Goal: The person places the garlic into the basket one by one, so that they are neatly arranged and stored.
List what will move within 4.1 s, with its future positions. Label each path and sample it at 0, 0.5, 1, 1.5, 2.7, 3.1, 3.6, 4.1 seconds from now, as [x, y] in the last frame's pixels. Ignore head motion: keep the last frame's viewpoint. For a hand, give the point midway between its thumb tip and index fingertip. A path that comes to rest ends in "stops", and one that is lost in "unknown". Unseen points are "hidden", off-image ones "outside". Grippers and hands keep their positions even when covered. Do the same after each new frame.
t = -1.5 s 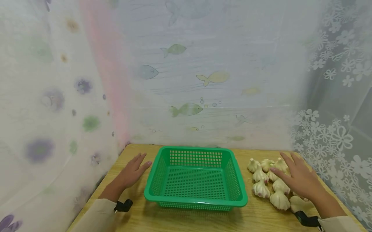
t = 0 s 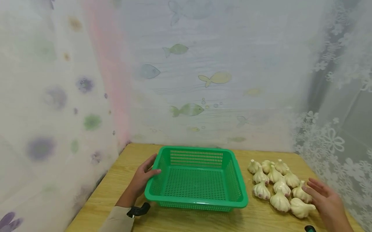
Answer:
white garlic bulb: [301, 192] [300, 192] [300, 191] [300, 190] [289, 168] [272, 159] [250, 155] [230, 154]
right hand: [304, 178] [299, 184] [301, 186] [301, 184] [291, 167] [274, 158] [251, 152] [231, 150]

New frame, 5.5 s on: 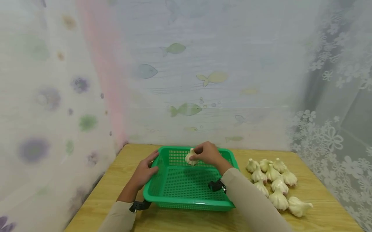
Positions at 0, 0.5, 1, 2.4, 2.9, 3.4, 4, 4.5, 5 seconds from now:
white garlic bulb: [191, 158] [184, 165] [176, 168] [172, 166] stops
right hand: [188, 156] [181, 162] [174, 164] [172, 167] [172, 164] [171, 161] [177, 156] [184, 155] [198, 154]

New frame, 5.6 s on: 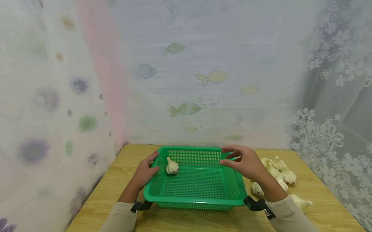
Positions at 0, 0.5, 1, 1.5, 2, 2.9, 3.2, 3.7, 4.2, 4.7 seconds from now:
right hand: [219, 155] [234, 158] [256, 167] [281, 175] [302, 178] [294, 190] [291, 194] stops

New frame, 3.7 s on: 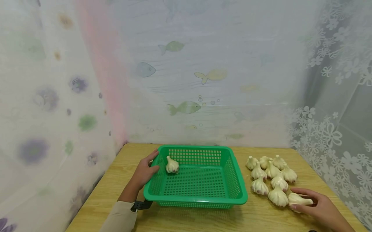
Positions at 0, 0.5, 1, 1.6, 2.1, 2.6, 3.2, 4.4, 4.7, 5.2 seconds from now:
white garlic bulb: [298, 202] [298, 202] [297, 202] [301, 195] [301, 186] [290, 174] [270, 165] [234, 152] [225, 151] [213, 151]
right hand: [290, 195] [290, 194] [291, 194] [294, 187] [296, 179] [285, 171] [268, 161] [230, 149] [222, 147] [210, 149]

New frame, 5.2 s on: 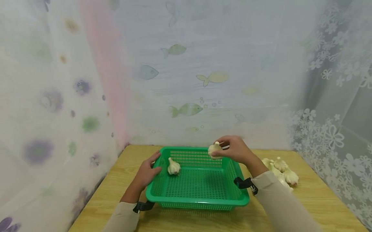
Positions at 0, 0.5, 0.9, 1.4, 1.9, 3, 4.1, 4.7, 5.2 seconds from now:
white garlic bulb: [215, 151] [204, 156] [198, 157] [194, 162] [192, 166] [190, 168] stops
right hand: [212, 150] [201, 155] [194, 154] [191, 159] [189, 162] [189, 167] stops

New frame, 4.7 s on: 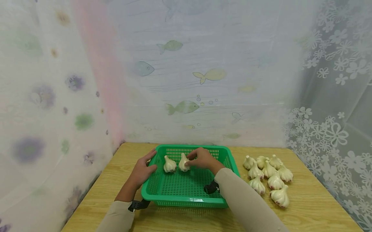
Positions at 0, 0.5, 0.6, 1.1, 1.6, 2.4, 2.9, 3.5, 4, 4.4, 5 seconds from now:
right hand: [184, 161] [184, 162] [184, 162] [185, 162] [188, 160] [193, 151] [206, 145] [226, 148] [245, 156] [261, 163] [280, 175]

